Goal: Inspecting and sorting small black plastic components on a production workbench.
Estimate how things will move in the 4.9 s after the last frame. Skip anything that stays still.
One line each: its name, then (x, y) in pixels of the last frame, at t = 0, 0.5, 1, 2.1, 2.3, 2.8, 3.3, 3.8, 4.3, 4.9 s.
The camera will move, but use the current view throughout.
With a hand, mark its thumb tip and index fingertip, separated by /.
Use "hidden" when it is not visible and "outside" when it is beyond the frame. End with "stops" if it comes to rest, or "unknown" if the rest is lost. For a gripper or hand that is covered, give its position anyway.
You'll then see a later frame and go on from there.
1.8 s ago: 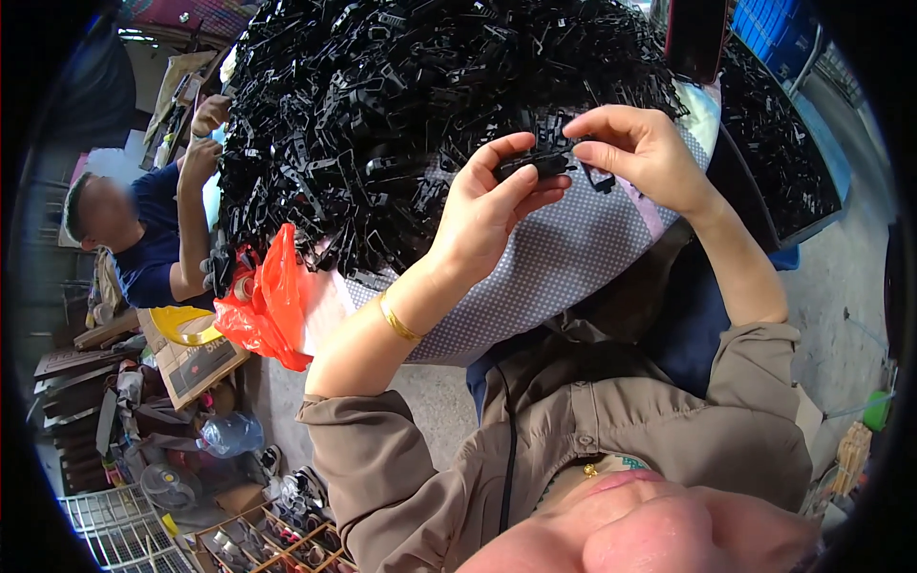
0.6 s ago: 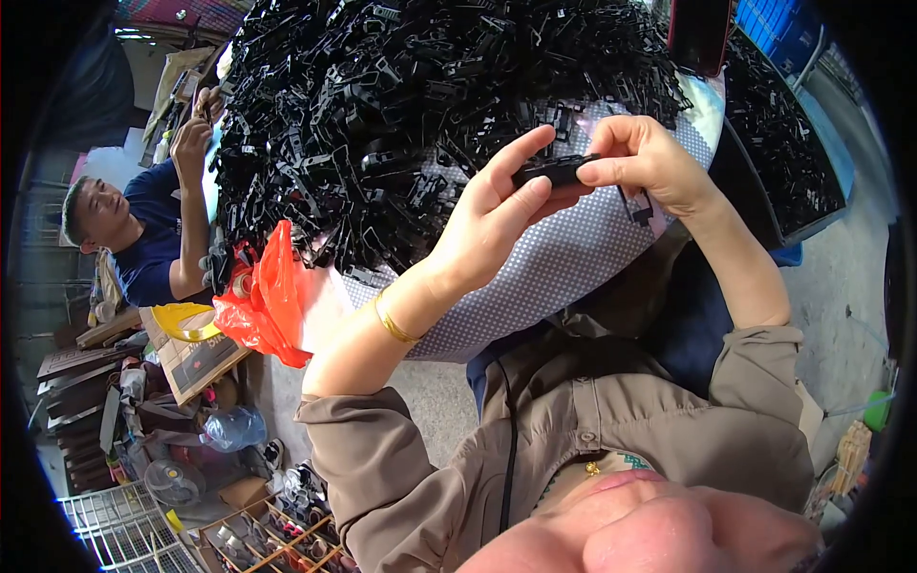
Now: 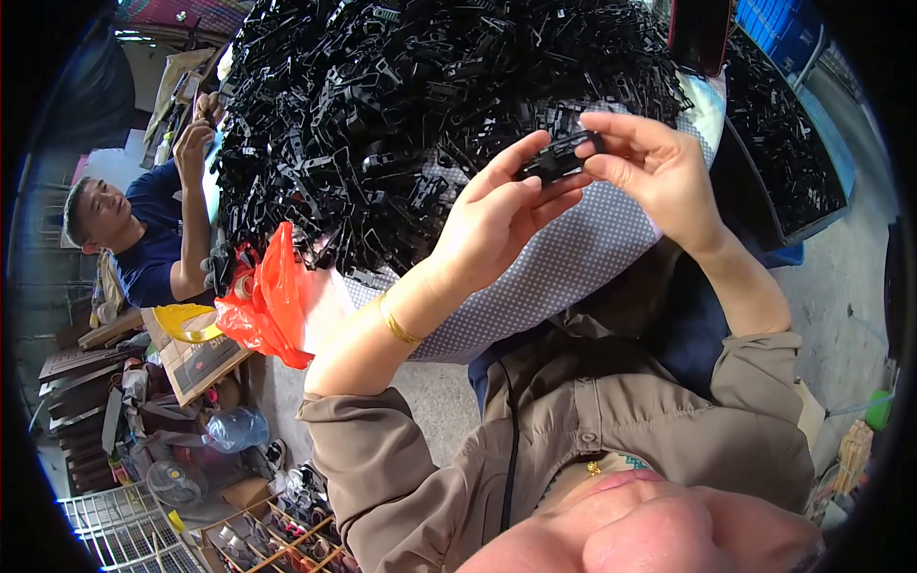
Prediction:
black plastic clip body: (549, 165) (558, 171) (555, 185) hidden hidden hidden hidden hidden hidden hidden
black plastic clip body: hidden hidden hidden (459, 137) (534, 163) (545, 171) (543, 167) (587, 210) (587, 210) (564, 161)
small black plastic clip lever: hidden hidden hidden (577, 115) (581, 148) (566, 171) hidden hidden hidden hidden
left hand: (529, 178)/(543, 134) (536, 175)/(536, 132) (557, 196)/(553, 136) (475, 144)/(463, 122) (527, 162)/(530, 147) (517, 160)/(535, 144) (524, 163)/(536, 139) (572, 201)/(583, 179) (572, 205)/(586, 185) (531, 163)/(552, 144)
right hand: (595, 164)/(581, 120) (589, 188)/(578, 153) (590, 199)/(573, 164) (584, 129)/(561, 100) (581, 166)/(567, 122) (565, 182)/(560, 158) (566, 182)/(558, 159) (535, 26)/(533, 9) (477, 9)/outside (575, 103)/(563, 74)

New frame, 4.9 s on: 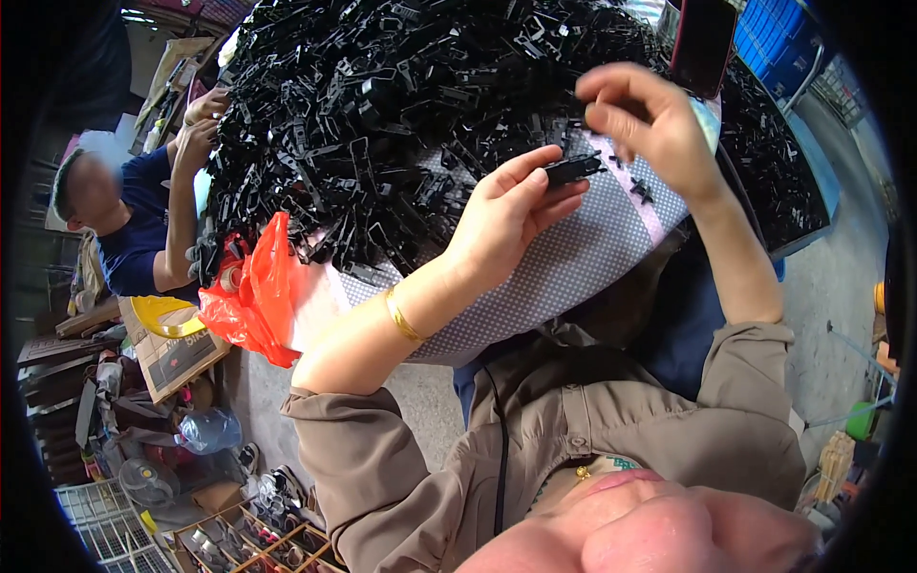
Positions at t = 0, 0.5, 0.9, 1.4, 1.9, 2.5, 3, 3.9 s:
black plastic clip body: (570, 169) (553, 174) (563, 179) (570, 186) (637, 271) hidden hidden hidden
black plastic clip body: hidden hidden hidden hidden hidden (419, 109) (540, 172) (547, 183)
small black plastic clip lever: hidden hidden hidden hidden hidden (560, 145) (567, 166) (573, 177)
left hand: (540, 169)/(558, 152) (537, 174)/(543, 148) (546, 189)/(549, 150) (566, 199)/(550, 137) (390, 131)/(393, 112) (427, 120)/(410, 104) (536, 181)/(531, 136) (540, 192)/(545, 169)
right hand: (589, 115)/(578, 87) (571, 170)/(566, 155) (571, 180)/(571, 171) (593, 216)/(572, 174) (653, 272)/(642, 253) (578, 150)/(562, 132) (595, 178)/(581, 162) (592, 198)/(577, 177)

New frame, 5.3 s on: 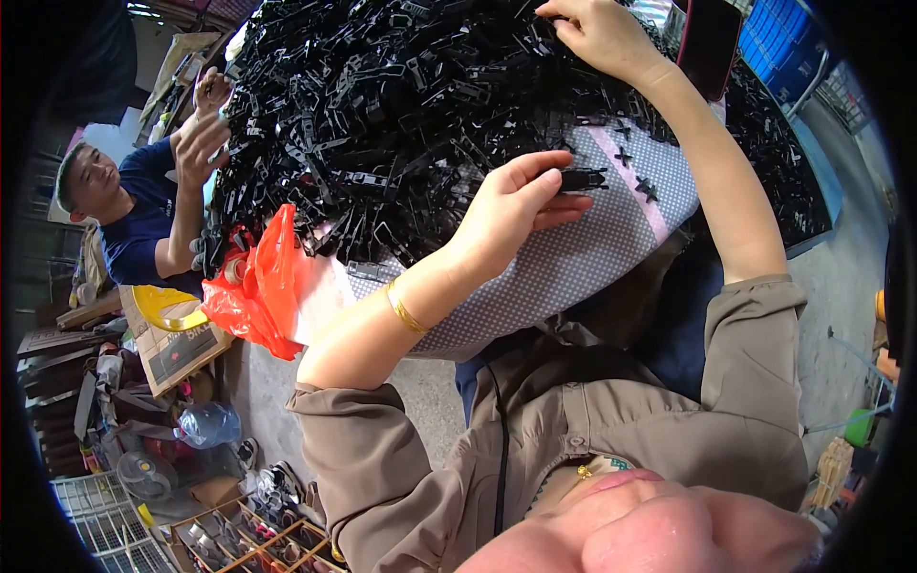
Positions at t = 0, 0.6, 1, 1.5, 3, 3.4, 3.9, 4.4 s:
black plastic clip body: (576, 179) (555, 150) (554, 150) (541, 153) hidden hidden hidden hidden
small black plastic clip lever: (542, 17) (571, 90) (578, 134) hidden hidden hidden hidden hidden
black plastic clip body: hidden hidden hidden hidden (472, 117) (518, 152) (539, 147) (548, 163)
small black plastic clip lever: hidden hidden hidden hidden (581, 146) (575, 150) (583, 118) (566, 158)
left hand: (554, 170)/(566, 157) (525, 152)/(538, 132) (525, 155)/(535, 127) (544, 162)/(524, 129) (490, 133)/(471, 103) (532, 159)/(524, 137) (516, 143)/(525, 132) (528, 156)/(542, 144)
right hand: (555, 22)/(544, 14) (563, 66)/(567, 69) (576, 146)/(583, 151) (575, 167)/(571, 165) (587, 144)/(576, 138) (590, 163)/(579, 138) (605, 126)/(601, 104) (574, 173)/(568, 149)

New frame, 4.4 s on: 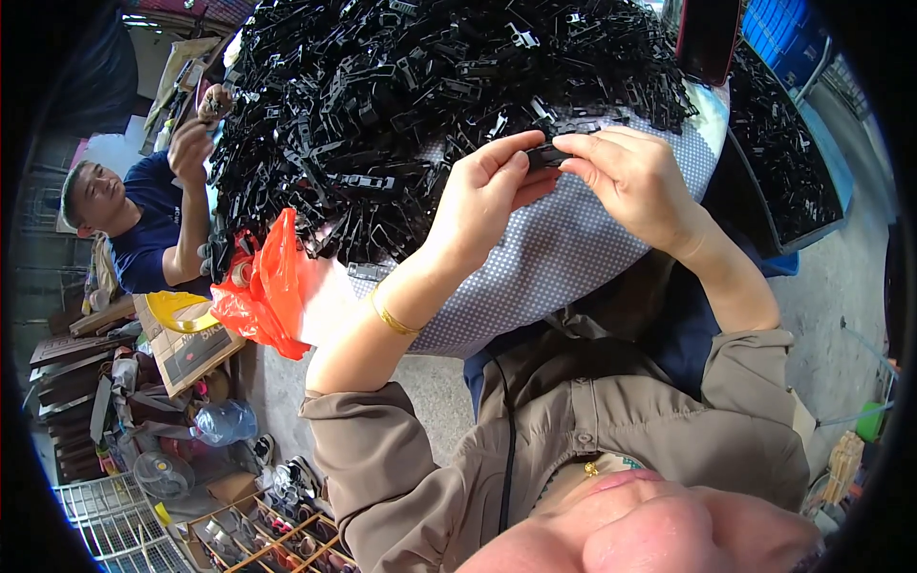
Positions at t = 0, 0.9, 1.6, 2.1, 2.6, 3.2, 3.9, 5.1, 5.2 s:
black plastic clip body: (542, 156) (532, 145) (558, 169) (539, 142) (551, 152) (550, 166) hidden hidden hidden
black plastic clip body: hidden hidden hidden hidden hidden hidden (413, 101) (547, 160) (547, 161)
small black plastic clip lever: hidden hidden hidden hidden hidden hidden (601, 134) (567, 152) (564, 153)
left hand: (520, 150)/(536, 136) (532, 152)/(530, 122) (550, 166)/(554, 144) (501, 141)/(528, 124) (521, 148)/(541, 132) (550, 174)/(538, 121) (401, 120)/(401, 102) (529, 149)/(543, 143) (528, 149)/(543, 143)
right hand: (568, 165)/(560, 141) (591, 138)/(610, 137) (595, 76)/(603, 64) (519, 7)/outside (588, 171)/(570, 137) (581, 181)/(563, 151) (619, 152)/(612, 138) (580, 154)/(581, 153) (577, 154)/(578, 152)

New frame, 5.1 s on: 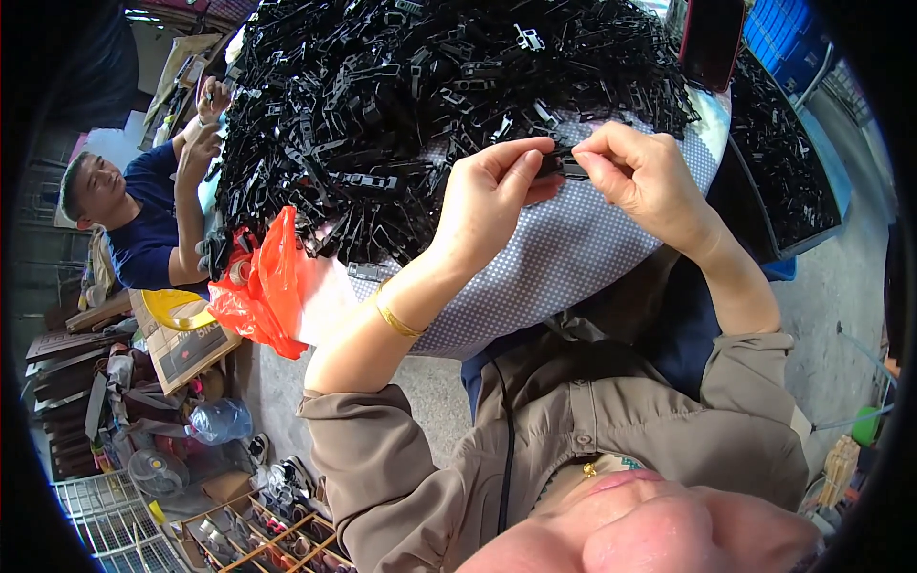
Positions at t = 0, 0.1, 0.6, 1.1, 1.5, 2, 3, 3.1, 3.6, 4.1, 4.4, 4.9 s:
black plastic clip body: (550, 163) (550, 165) (554, 165) (551, 171) (555, 161) (579, 184) (559, 171) (556, 175) (561, 174) (642, 265) hidden hidden
black plastic clip body: hidden hidden hidden hidden hidden hidden hidden hidden hidden (355, 139) (387, 127) (540, 148)
left hand: (532, 152)/(546, 146) (531, 152)/(546, 147) (536, 155)/(549, 149) (555, 179)/(549, 146) (552, 171)/(553, 134) (556, 175)/(566, 158) (532, 162)/(548, 147) (537, 166)/(546, 150) (566, 188)/(550, 131) (346, 162)/(347, 135) (364, 138)/(364, 123) (515, 140)/(526, 133)
right hand: (583, 159)/(584, 158) (580, 158)/(580, 156) (580, 156)/(580, 158) (570, 181)/(573, 161) (581, 154)/(575, 143) (559, 9)/(549, 5) (592, 185)/(566, 149) (585, 190)/(557, 157) (582, 198)/(565, 162) (660, 274)/(642, 248) (610, 126)/(606, 110) (590, 123)/(595, 109)

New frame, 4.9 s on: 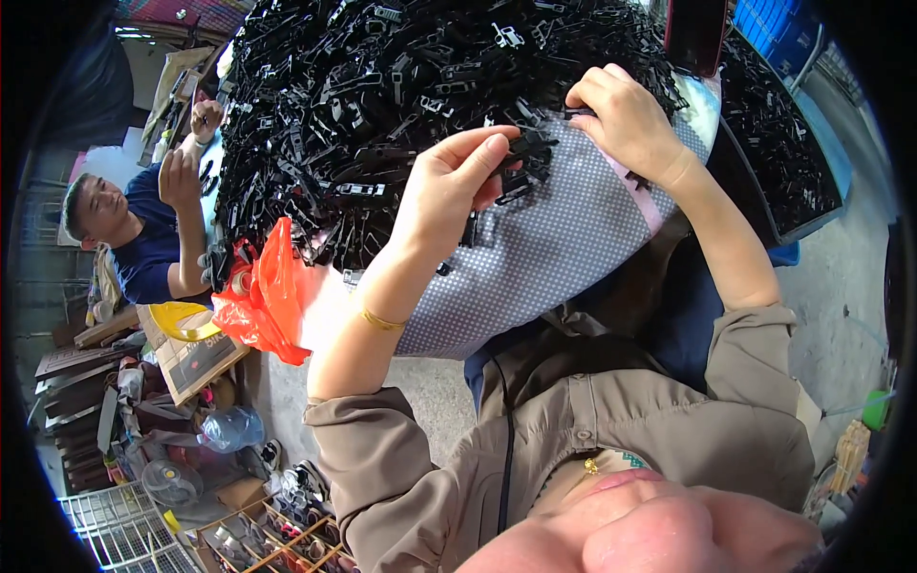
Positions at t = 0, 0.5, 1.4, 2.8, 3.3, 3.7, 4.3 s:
black plastic clip body: (524, 146) (543, 156) (548, 165) (503, 151) (525, 159) (524, 155) (540, 163)
small black plastic clip lever: hidden hidden (565, 126) (560, 141) (542, 149) (547, 147) hidden
left hand: (498, 140)/(510, 132) (518, 166)/(528, 147) (520, 163)/(528, 142) (482, 131)/(500, 136) (498, 145)/(523, 139) (512, 151)/(522, 134) (527, 158)/(527, 134)
right hand: (577, 116)/(581, 103) (589, 127)/(587, 116) (591, 129)/(574, 108) (580, 159)/(585, 146) (561, 165)/(568, 155) (557, 178)/(564, 165) outside

